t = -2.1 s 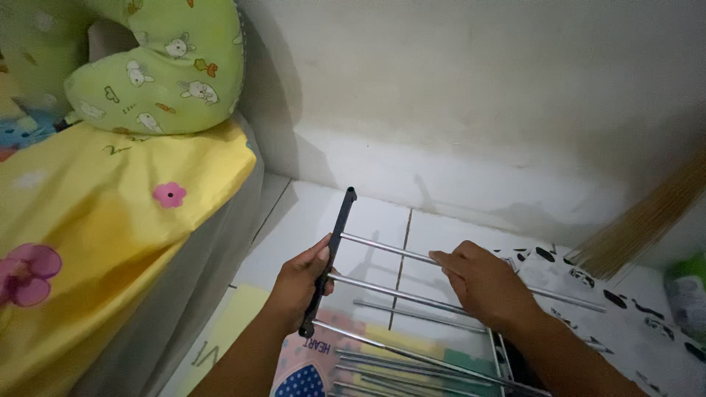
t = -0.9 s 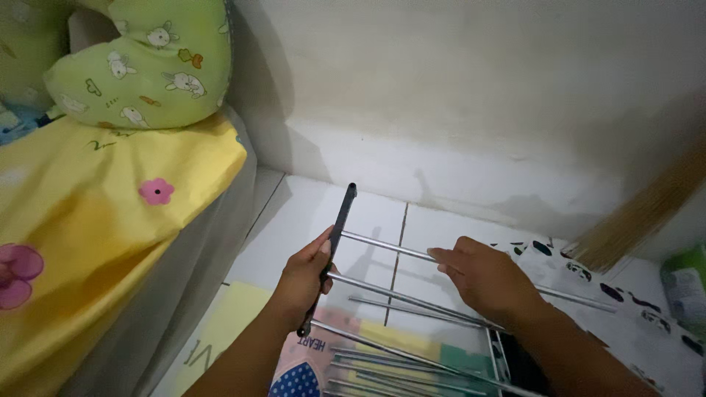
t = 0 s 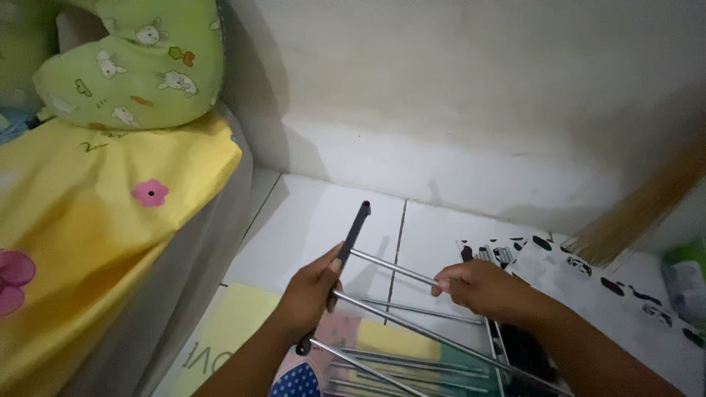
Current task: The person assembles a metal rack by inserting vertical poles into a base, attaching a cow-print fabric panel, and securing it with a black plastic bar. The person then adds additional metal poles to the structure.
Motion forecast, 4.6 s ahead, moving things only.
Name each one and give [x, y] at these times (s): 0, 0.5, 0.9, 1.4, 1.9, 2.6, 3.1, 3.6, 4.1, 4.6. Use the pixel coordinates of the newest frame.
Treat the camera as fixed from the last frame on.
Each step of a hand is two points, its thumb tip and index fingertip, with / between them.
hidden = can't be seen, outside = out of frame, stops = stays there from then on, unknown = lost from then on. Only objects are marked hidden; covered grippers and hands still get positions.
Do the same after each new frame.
black plastic base bar with attached poles: [336, 276] [335, 301] [335, 312] [327, 314] [310, 298] [316, 294] [324, 286] [325, 296] [311, 284] [314, 277]
silver metal pole: [469, 293] [447, 321] [433, 344] [421, 339] [426, 311] [439, 297] [444, 302] [453, 321] [422, 242] [408, 211]
silver metal pole: hidden hidden [493, 331] [469, 313] [477, 278] [468, 275] [479, 268] [475, 278] [428, 204] [393, 180]
left hand: [339, 262]/[347, 245] [347, 273]/[349, 262] [342, 288]/[345, 278] [339, 284]/[345, 273] [318, 264]/[328, 251] [324, 258]/[335, 243] [337, 250]/[346, 234] [339, 261]/[347, 242] [313, 249]/[311, 240] [303, 245]/[314, 240]
right hand: [439, 286]/[438, 300] [453, 314]/[443, 313] [485, 343]/[501, 352] [468, 324]/[472, 315] [466, 280]/[459, 267] [462, 279]/[447, 261] [470, 264]/[460, 252] [466, 270]/[465, 286] [443, 252]/[441, 243] [471, 270]/[466, 285]

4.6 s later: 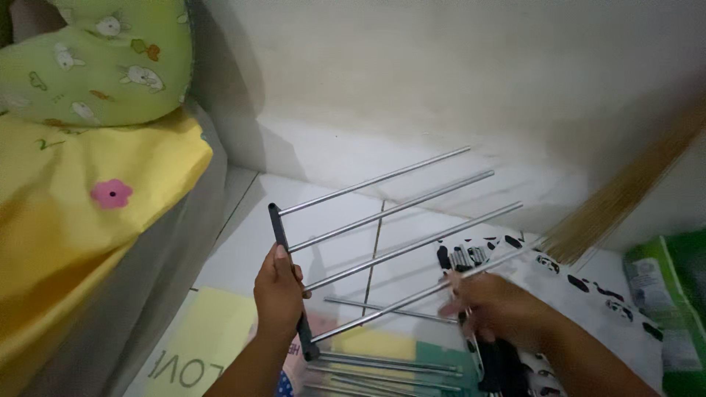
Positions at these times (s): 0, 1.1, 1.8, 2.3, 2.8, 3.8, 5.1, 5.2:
black plastic base bar with attached poles: [292, 281] [360, 283] [384, 284] [393, 289] [410, 296] [406, 319] [392, 320] [394, 318]
silver metal pole: [388, 212] [400, 220] [382, 233] [384, 229] [393, 234] [396, 254] [386, 251] [388, 249]
silver metal pole: [373, 181] [356, 206] [335, 232] [340, 227] [350, 232] [351, 255] [339, 247] [342, 246]
black plastic connector bar: hidden hidden hidden [485, 341] [491, 339] [544, 210] [566, 196] [556, 231]
left hand: [280, 248]/[293, 243] [325, 269]/[324, 274] [360, 233]/[352, 223] [358, 222]/[337, 209] [356, 201]/[346, 189] [354, 202]/[343, 195] [347, 196]/[342, 187] [349, 197]/[344, 188]
right hand: [451, 270]/[446, 285] [472, 231]/[469, 230] [468, 236]/[464, 224] [508, 349]/[506, 341] [487, 353]/[497, 330] [536, 229]/[532, 215] [536, 200]/[521, 206] [523, 228]/[521, 232]

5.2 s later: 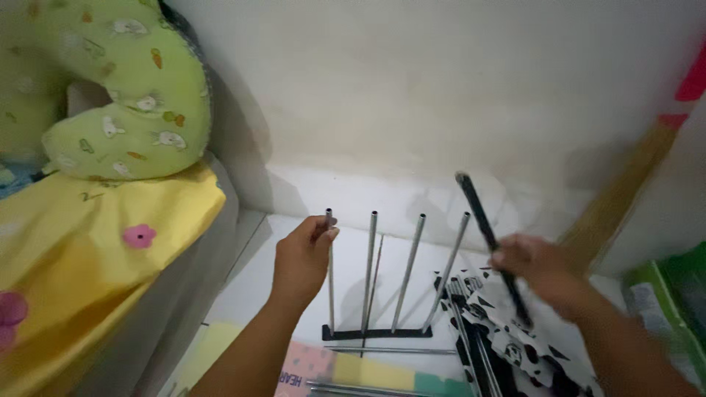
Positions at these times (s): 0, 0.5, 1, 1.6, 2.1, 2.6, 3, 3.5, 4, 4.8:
black plastic base bar with attached poles: [376, 333] [381, 329] [390, 328] [389, 328] [386, 329] [378, 329] [367, 334] stops
black plastic connector bar: [494, 249] [479, 370] [471, 353] [471, 353] [471, 353] [471, 353] hidden hidden hidden hidden
cow-print fabric panel: [535, 342] [535, 342] [572, 334] [565, 330] [551, 262] [536, 68] [465, 23] [407, 38] [390, 69] [384, 60]
left hand: [335, 229]/[332, 223] [339, 234]/[333, 226] [344, 235]/[340, 227] [342, 236]/[338, 226] [341, 229]/[337, 220] [341, 222]/[340, 211] [338, 219]/[337, 205] [334, 221]/[332, 205] [338, 222]/[340, 204] [341, 214]/[344, 211]
right hand: [492, 251]/[494, 255] [486, 391]/[493, 382] [535, 354]/[539, 337] [564, 322]/[575, 333] [579, 236]/[587, 235] [632, 111]/[649, 102] [582, 43]/[599, 29] [525, 74]/[531, 62] [509, 84]/[515, 74] [501, 94]/[505, 67]

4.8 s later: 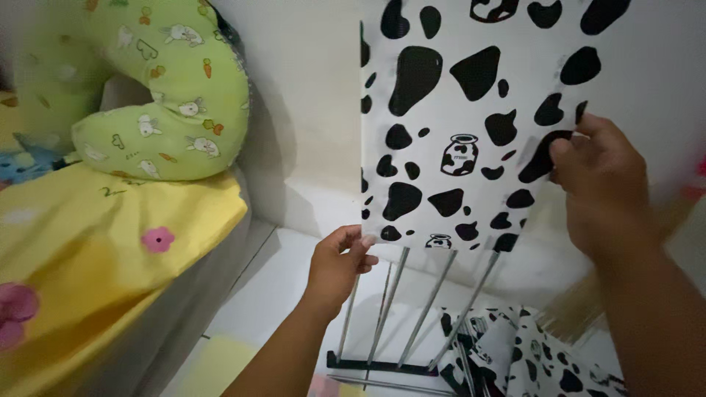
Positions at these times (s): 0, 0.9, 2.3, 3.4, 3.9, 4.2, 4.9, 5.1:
silver metal pole: [387, 305] [394, 303] [395, 307] [407, 337] stops
silver metal pole: [351, 301] [358, 298] [358, 301] [371, 333] stops
cow-print fabric panel: [472, 105] [481, 114] [472, 130] [447, 210] [435, 232] [433, 251] [424, 280] [421, 286]
left hand: [371, 237]/[372, 234] [368, 241]/[370, 236] [363, 251]/[366, 246] [358, 298]/[357, 296] [360, 313]/[350, 307] [373, 264]/[368, 256] [362, 274]/[361, 275] [357, 283]/[353, 288]
right hand: [555, 145]/[559, 119] [503, 225]/[516, 233] [493, 250]/[492, 252] [475, 308]/[485, 317] [470, 320]/[477, 322] [486, 272]/[488, 265] [476, 286]/[484, 289] [472, 295]/[480, 299]

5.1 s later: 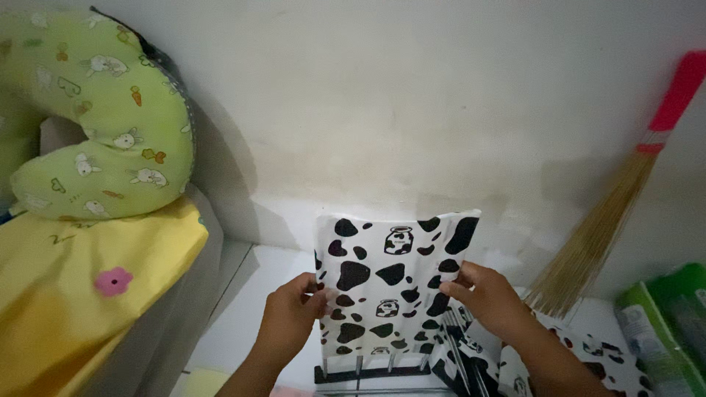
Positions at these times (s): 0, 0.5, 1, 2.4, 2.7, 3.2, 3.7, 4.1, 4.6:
black plastic base bar with attached poles: [372, 373] [372, 373] [372, 373] [370, 373] [368, 381] [366, 385] stops
silver metal pole: [359, 364] [359, 364] [359, 364] [365, 261] [360, 265] [361, 277] [362, 279] stops
silver metal pole: [324, 365] [324, 365] [324, 365] [320, 259] [316, 263] [313, 274] [315, 274] [310, 280] [313, 280]
black plastic connector bar: hidden hidden hidden outside [492, 380] [520, 283] [445, 245] [418, 256] [419, 258]
cow-print fabric panel: [390, 287] [389, 300] [386, 319] [381, 317] [380, 320] [382, 323] stops
left hand: [325, 295]/[323, 301] [331, 305]/[329, 312] [332, 328]/[327, 331] [326, 264]/[328, 252] [327, 259]/[327, 251] [322, 273]/[325, 255] [328, 270]/[332, 259] [328, 271]/[334, 264] [329, 272]/[334, 271]
right hand: [443, 287]/[452, 290] [435, 303]/[444, 307] [434, 331]/[444, 335] outside [493, 382]/[493, 383] [526, 281]/[523, 282] [430, 255]/[418, 235] [399, 262]/[385, 246] [402, 265]/[386, 250]

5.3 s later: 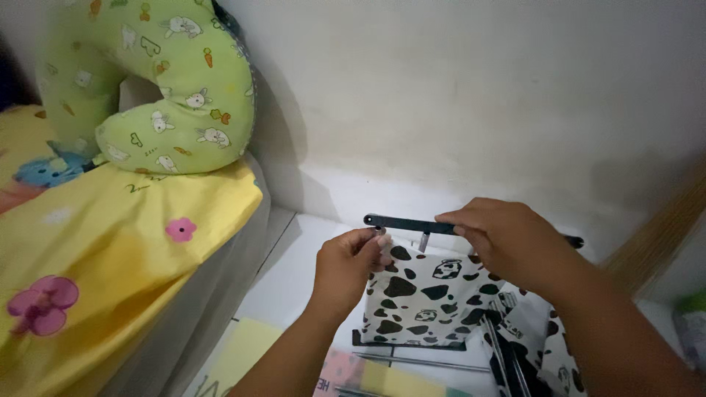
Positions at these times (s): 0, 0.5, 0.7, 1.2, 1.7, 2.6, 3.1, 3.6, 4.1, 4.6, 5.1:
silver metal pole: [424, 241] [424, 240] [424, 240] [424, 239] [425, 241] [416, 211] [414, 207] [408, 210] [416, 221] [424, 231] [425, 234]
silver metal pole: [379, 234] [377, 234] [376, 234] [375, 235] [376, 234] [374, 204] [372, 203] [365, 210] hidden hidden hidden
black plastic connector bar: [472, 232] [468, 227] [468, 227] [463, 226] [462, 232] [445, 195] [441, 187] [426, 196] [441, 200] [458, 212] [466, 217]
cow-print fabric panel: [427, 298] [427, 297] [427, 296] [426, 296] [428, 298] [424, 278] [424, 276] [418, 276] [426, 289] stops
left hand: [384, 236]/[387, 237] [381, 237]/[387, 244] [382, 238]/[386, 244] [381, 233]/[388, 238] [381, 233]/[389, 236] [377, 205]/[381, 204] [374, 206]/[382, 211] [379, 207]/[368, 172] [418, 211]/[419, 192] [424, 224]/[429, 203] [408, 230]/[434, 204]
right hand: [450, 231]/[435, 219] [446, 234]/[424, 216] [450, 236]/[426, 217] [439, 228]/[422, 215] [437, 234]/[420, 217] [428, 200]/[428, 194] [430, 194]/[425, 188] [424, 204]/[407, 189] [432, 206]/[430, 180] [430, 230]/[422, 226] [423, 229]/[413, 231]

